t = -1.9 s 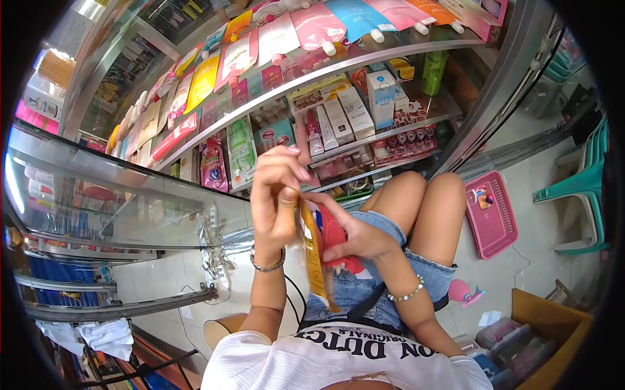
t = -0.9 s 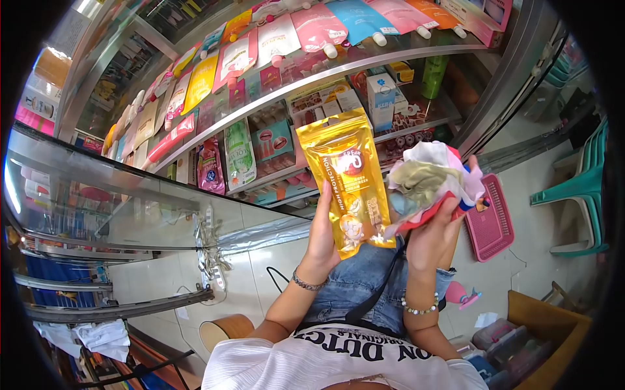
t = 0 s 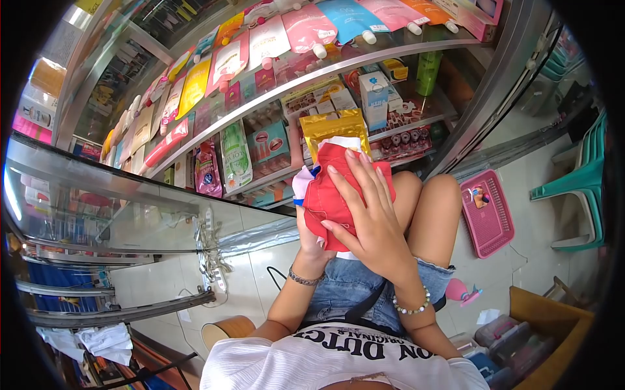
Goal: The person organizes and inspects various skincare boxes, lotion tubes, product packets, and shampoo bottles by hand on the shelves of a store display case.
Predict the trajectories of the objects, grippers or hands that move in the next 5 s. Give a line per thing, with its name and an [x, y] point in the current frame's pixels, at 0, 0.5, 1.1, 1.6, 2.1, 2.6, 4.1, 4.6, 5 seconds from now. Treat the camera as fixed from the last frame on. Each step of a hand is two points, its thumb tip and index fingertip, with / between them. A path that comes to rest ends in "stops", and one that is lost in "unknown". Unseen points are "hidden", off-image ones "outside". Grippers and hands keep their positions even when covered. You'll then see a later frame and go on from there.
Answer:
gold SPF 90 sunscreen pouch: [338, 171] [354, 180] [354, 242] [352, 233] [383, 230] [353, 152] [376, 167] [366, 165] [377, 240]
red and white cleaning cloth: [342, 195] [354, 186] [368, 176] [386, 196] [444, 182] [364, 186] [411, 199] [362, 197] [411, 206]
left hand: [301, 195]/[323, 171] [298, 190]/[324, 166] [354, 209]/[367, 203] [373, 238]/[377, 218] [380, 234]/[385, 224] [348, 172]/[370, 157] [357, 173]/[329, 137] [340, 196]/[358, 166] [397, 259]/[399, 225]

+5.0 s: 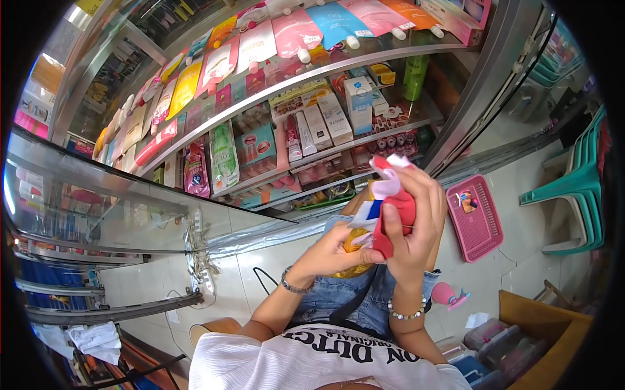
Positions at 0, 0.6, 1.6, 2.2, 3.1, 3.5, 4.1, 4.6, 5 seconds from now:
gold SPF 90 sunscreen pouch: [357, 241] [350, 253] [397, 170] [329, 166] [380, 178] [357, 209] [330, 172] [321, 173] [316, 181]
red and white cleaning cloth: [389, 207] [391, 232] [399, 203] [369, 190] [376, 240] [394, 218] [377, 227] [396, 206] [408, 205]
left hand: [377, 260]/[380, 227] [366, 273]/[372, 231] [267, 182]/[299, 156] [336, 198]/[336, 181] [325, 214]/[367, 180] [353, 216]/[324, 147] [330, 191]/[323, 163] [306, 200]/[280, 163] [251, 180]/[260, 157]
right hand: [376, 208]/[407, 162] [421, 208]/[399, 214] [392, 178]/[387, 161] [370, 188]/[372, 163] [351, 225]/[364, 181] [364, 211]/[368, 193] [352, 247]/[359, 183] [367, 215]/[383, 179] [389, 199]/[403, 180]

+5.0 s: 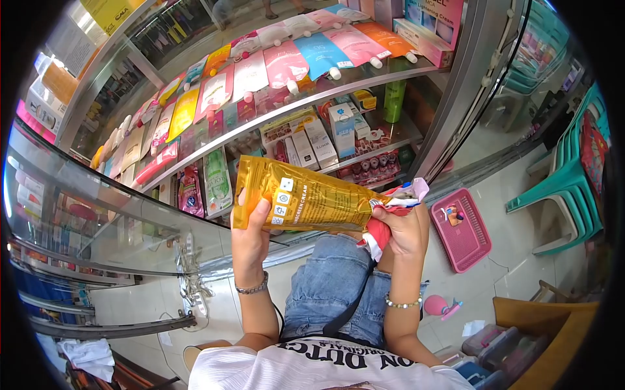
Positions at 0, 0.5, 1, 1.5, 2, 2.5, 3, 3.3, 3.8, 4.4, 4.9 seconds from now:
gold SPF 90 sunscreen pouch: [305, 199] [323, 204] [344, 185] [370, 206] [383, 233] [372, 231] [306, 207] [242, 177] [245, 171] [246, 166] [245, 165]
red and white cleaning cloth: [389, 216] [403, 204] [357, 219] [399, 207] [442, 200] [445, 199] [473, 210] [468, 210] stops
left hand: [247, 198]/[254, 178] [294, 218]/[286, 198] [330, 215]/[322, 204] [362, 240]/[353, 232] [372, 269]/[365, 262] [368, 257]/[361, 232] [285, 239]/[279, 216] [231, 218]/[225, 195] [253, 205]/[254, 183] [253, 189]/[247, 165] [233, 199]/[216, 176]
right hand: [371, 212]/[383, 195] [400, 187]/[394, 174] [352, 218]/[345, 189] [400, 186]/[388, 174] [441, 182]/[422, 180] [435, 182]/[436, 182] [472, 190]/[476, 190] [481, 191]/[478, 193] [479, 190]/[470, 202] [476, 188]/[469, 193] [482, 192]/[473, 194]

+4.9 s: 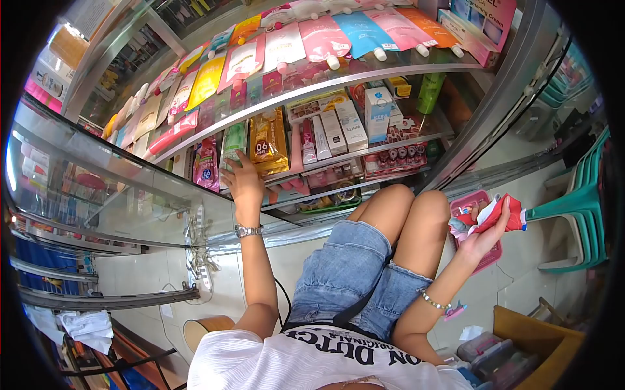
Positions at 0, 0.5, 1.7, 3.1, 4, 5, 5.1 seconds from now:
red and white cleaning cloth: [491, 217] [496, 221] [472, 208] [371, 213] [375, 239] [428, 203] [411, 207]
green and white aloe vera pouch: [233, 153] [235, 151] [285, 157] [370, 190] [332, 160] [355, 156] [373, 170]
left hand: [252, 175]/[236, 149] [250, 176]/[234, 154] [235, 165]/[239, 145] [353, 220]/[358, 189] [304, 155]/[307, 132] [352, 186]/[361, 157] [357, 185]/[365, 162]
right hand: [510, 200]/[500, 201] [513, 205]/[506, 202] [489, 188]/[475, 186] [357, 214]/[390, 158] [364, 229]/[370, 202] [430, 190]/[423, 174] [412, 197]/[406, 178]

